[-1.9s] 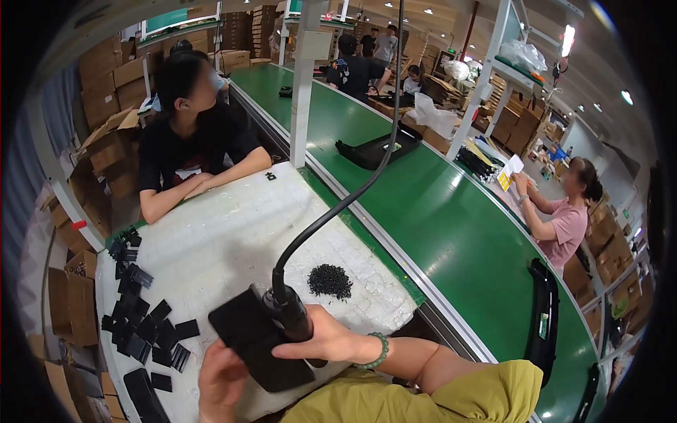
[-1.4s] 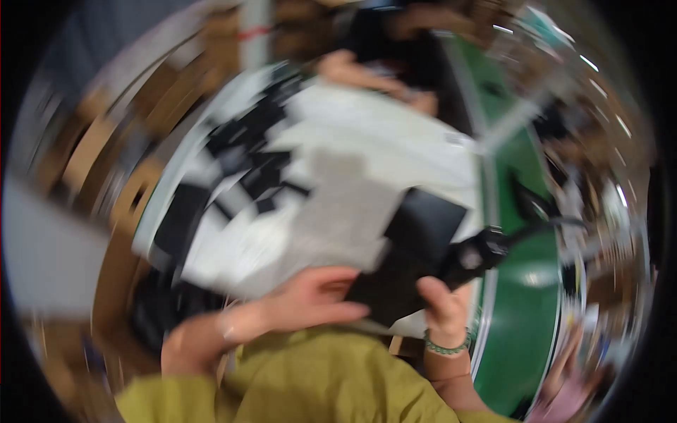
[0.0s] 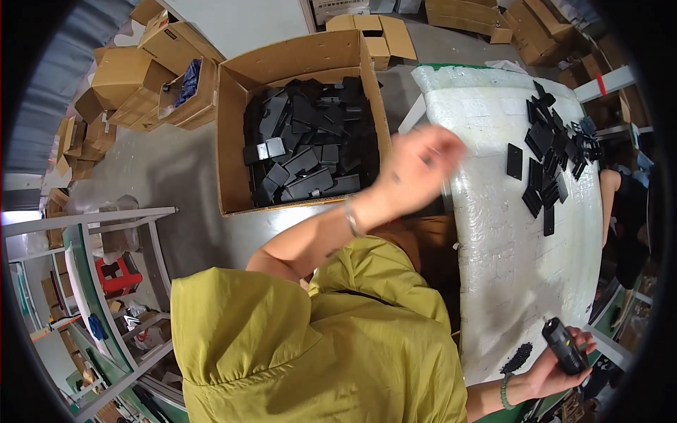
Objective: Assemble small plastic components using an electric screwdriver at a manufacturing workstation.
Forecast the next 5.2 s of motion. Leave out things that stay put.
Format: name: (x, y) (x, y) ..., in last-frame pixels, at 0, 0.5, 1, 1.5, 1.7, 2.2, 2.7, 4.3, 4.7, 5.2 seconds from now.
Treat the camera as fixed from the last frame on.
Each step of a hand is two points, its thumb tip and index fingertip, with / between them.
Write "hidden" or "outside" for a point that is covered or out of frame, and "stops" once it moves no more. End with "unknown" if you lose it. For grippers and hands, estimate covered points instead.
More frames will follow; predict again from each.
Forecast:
black electric screwdriver: (565, 347) (582, 339) hidden (605, 338) (591, 347) (614, 326) (609, 331) (615, 326) (609, 336) (608, 339)
metal screwdriver bit: (545, 317) (579, 241) hidden hidden hidden hidden hidden hidden hidden hidden
left hand: (457, 156)/(457, 153) (589, 341)/(610, 286) unknown

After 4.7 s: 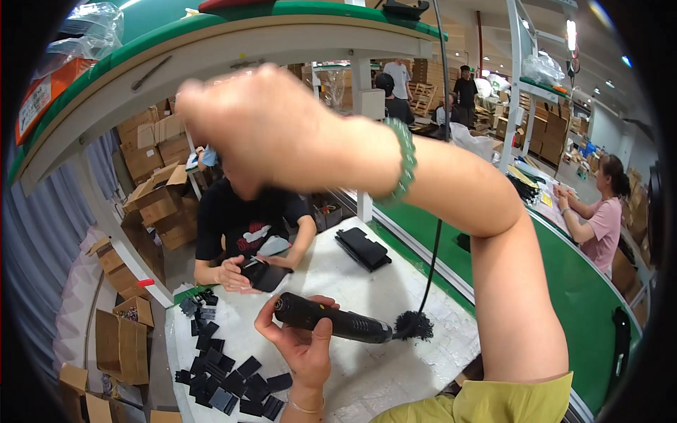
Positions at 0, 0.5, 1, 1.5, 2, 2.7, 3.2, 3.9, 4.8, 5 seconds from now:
black electric screwdriver: (331, 320) (334, 319) (338, 320) (333, 320) (339, 318) (348, 321) stops
metal screwdriver bit: (190, 141) (295, 256) (306, 249) (284, 309) (283, 304) (304, 306) (287, 309) (154, 76) (151, 82) (151, 82)
left hand: (331, 318)/(280, 297) (340, 318)/(287, 296) (347, 320)/(295, 299) (353, 320)/(300, 296) (363, 320)/(313, 298) (369, 321)/(320, 298) (362, 324)/(315, 301) stops
right hand: (218, 132)/(217, 118) (323, 249)/(321, 237) (321, 244)/(319, 235) (289, 281)/(291, 270) (271, 279)/(277, 272) (301, 298)/(302, 286) (278, 290)/(283, 285) (163, 76)/(165, 76) (174, 76)/(181, 67) (174, 74)/(182, 65)

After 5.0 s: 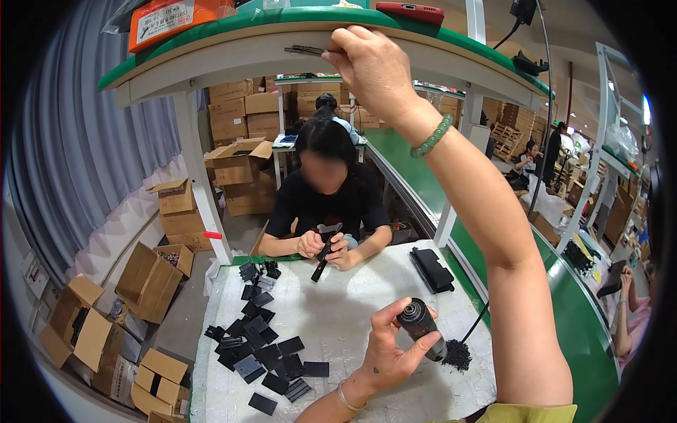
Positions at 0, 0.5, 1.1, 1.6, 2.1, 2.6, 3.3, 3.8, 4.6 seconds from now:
black electric screwdriver: (422, 329) (414, 316) (426, 336) (426, 329) (428, 330) (425, 329) (431, 339) (438, 337) (509, 348)
metal screwdriver bit: (316, 50) (403, 267) (417, 298) (427, 322) (428, 319) (420, 297) (429, 322) hidden hidden
left hand: (432, 335)/(406, 301) (432, 327)/(400, 293) (448, 339)/(433, 312) (446, 341)/(415, 306) (446, 341)/(417, 305) (443, 338)/(417, 306) (447, 345)/(421, 315) (430, 332)/(398, 294) (419, 377)/(422, 365)
right hand: (331, 53)/(340, 48) (450, 229)/(433, 221) (461, 321)/(478, 311) (431, 313)/(430, 304) (427, 304)/(432, 296) (463, 267)/(447, 290) (436, 311)/(419, 297) (452, 410)/(443, 412) (519, 346)/(512, 308)

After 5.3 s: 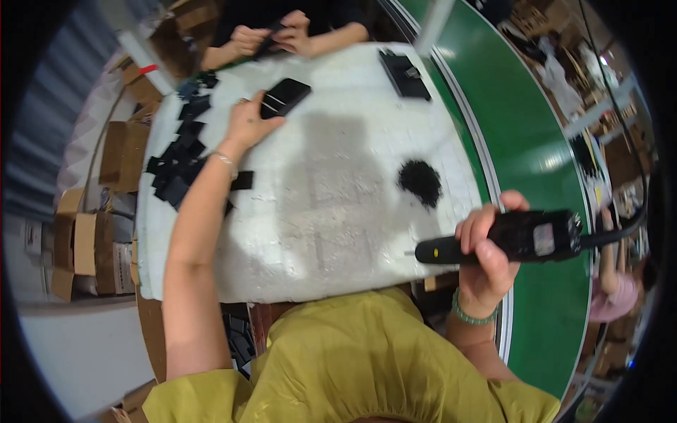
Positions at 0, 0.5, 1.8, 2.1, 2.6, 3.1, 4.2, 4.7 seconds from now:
black electric screwdriver: (497, 240) (497, 188) (466, 236) (475, 222) (478, 227) (467, 234) (456, 231) (400, 243)
large black plastic panel: (277, 103) (344, 248) (343, 251) (343, 251) (343, 251) (343, 251) (344, 253) (350, 248)
small black plastic plate: (242, 181) (242, 181) (242, 181) (238, 181) (267, 189) (340, 240) (337, 246) (344, 243)
metal screwdriver bit: (409, 253) (421, 200) (372, 208) (377, 211) (383, 222) (388, 228) (381, 229) (326, 238)
left hand: (280, 124)/(264, 93) (330, 282)/(341, 221) (376, 217)/(383, 197) (242, 185)/(244, 160) (272, 191)/(273, 173) (341, 246)/(341, 228) (340, 244)/(337, 217) (347, 245)/(344, 224)
right hand: (481, 243)/(502, 184) (494, 173)/(498, 155) (479, 257)/(501, 215) (498, 229)/(511, 179) (500, 234)/(511, 183) (503, 240)/(510, 193) (495, 249)/(504, 197) (417, 275)/(424, 207)

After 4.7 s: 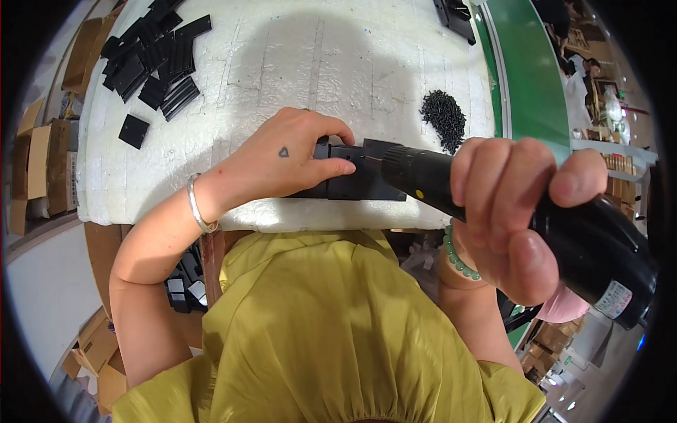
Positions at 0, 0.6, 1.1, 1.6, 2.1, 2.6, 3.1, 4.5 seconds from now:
black electric screwdriver: (513, 211) (471, 192) (464, 180) (560, 168) (548, 177) (570, 241) (552, 263) (429, 238)
large black plastic panel: (347, 172) (351, 179) (351, 179) (348, 152) (348, 152) (348, 152) (348, 152) (356, 153)
small black plastic plate: (346, 165) (349, 167) (351, 167) (352, 147) (352, 147) hidden hidden (350, 148)
metal screwdriver bit: (373, 159) hidden hidden (471, 147) (463, 155) (479, 175) (453, 187) hidden
left hand: (348, 168)/(349, 140) (350, 170)/(351, 149) (352, 169)/(352, 148) (445, 352)/(464, 352) (474, 412)/outside (438, 176)/(444, 161) (411, 190)/(419, 176) (352, 161)/(339, 133)
right hand: (519, 269)/(580, 183) (429, 200)/(482, 128) (409, 185)/(457, 122) (560, 156)/(573, 130) (550, 164)/(564, 142) (594, 286)/(620, 258) (550, 329)/(594, 308) (380, 267)/(438, 234)

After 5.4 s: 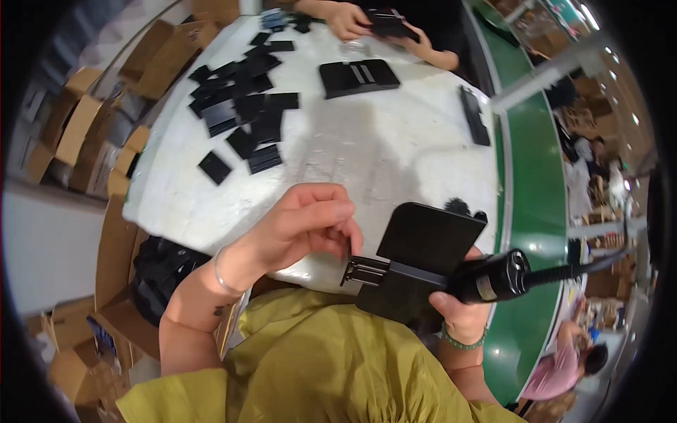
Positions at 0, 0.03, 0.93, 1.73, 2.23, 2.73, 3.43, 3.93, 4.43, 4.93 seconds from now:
black electric screwdriver: (489, 278) (489, 278) (481, 249) (491, 262) (494, 265) (490, 269) (489, 271) (532, 281) (529, 264) (546, 285)
large black plastic panel: (417, 270) (414, 268) (162, 172) stops
large black plastic panel: (359, 77) (359, 77) (359, 77) (362, 236) (361, 239) (365, 237) (370, 238) (365, 241) (393, 244) (397, 252)
small black plastic plate: (215, 167) (215, 167) (215, 167) (215, 167) (225, 170) (367, 230) (363, 235) (357, 232) (388, 238) hidden
metal screwdriver bit: hidden hidden hidden (419, 254) (420, 257) (423, 252) (424, 253) (474, 250) (475, 246) (495, 244)
left hand: (343, 209)/(344, 224) (339, 201)/(343, 213) (301, 106)/(298, 76) (340, 257)/(355, 204) (224, 174)/(219, 148) (361, 231)/(371, 210) (355, 236)/(376, 209) (357, 229)/(359, 212) (389, 239)/(390, 222) (459, 242)/(467, 233)
right hand: (429, 300)/(455, 250) (434, 297)/(461, 246) (455, 242)/(474, 214) (486, 256)/(500, 227) (489, 255)/(503, 225) (487, 260)/(504, 227) (485, 264)/(504, 232) (540, 279)/(559, 249) (528, 252)/(539, 238) (556, 288)/(577, 261)

